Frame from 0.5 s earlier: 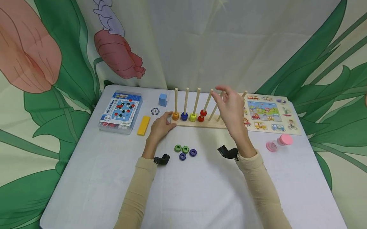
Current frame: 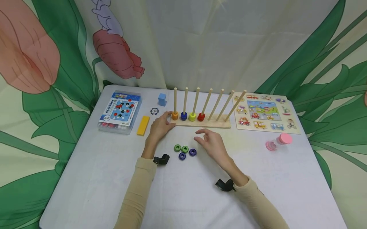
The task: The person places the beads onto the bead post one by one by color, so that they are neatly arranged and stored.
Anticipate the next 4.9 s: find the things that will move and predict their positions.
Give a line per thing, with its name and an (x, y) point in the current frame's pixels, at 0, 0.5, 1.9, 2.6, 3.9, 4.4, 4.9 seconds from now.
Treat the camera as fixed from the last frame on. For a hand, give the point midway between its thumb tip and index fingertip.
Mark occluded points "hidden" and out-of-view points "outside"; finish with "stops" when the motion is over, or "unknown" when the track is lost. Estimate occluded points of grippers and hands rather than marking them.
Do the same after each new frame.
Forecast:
purple wooden bead: (193, 152) (193, 150) (219, 97) (209, 118) stops
purple wooden bead: (182, 156) (182, 156) (182, 156) (182, 156) (222, 89) (210, 116) (210, 116)
right hand: (197, 135) (195, 150) (225, 90) (186, 147) (224, 87) (204, 117) (186, 149)

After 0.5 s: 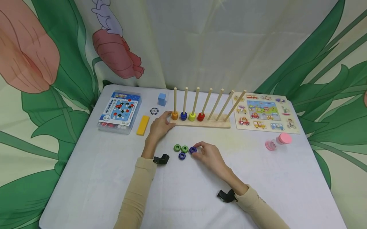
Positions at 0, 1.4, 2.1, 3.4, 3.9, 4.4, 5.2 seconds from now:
purple wooden bead: (193, 150) (219, 97) (208, 118) stops
purple wooden bead: (182, 156) (182, 156) (182, 156) (222, 89) (209, 116) stops
green wooden bead: (185, 149) (185, 149) (185, 149) (185, 149) (185, 149) (185, 148) (235, 89)
right hand: (195, 150) (225, 90) (186, 147) (224, 87) (204, 117) (186, 148) (237, 89)

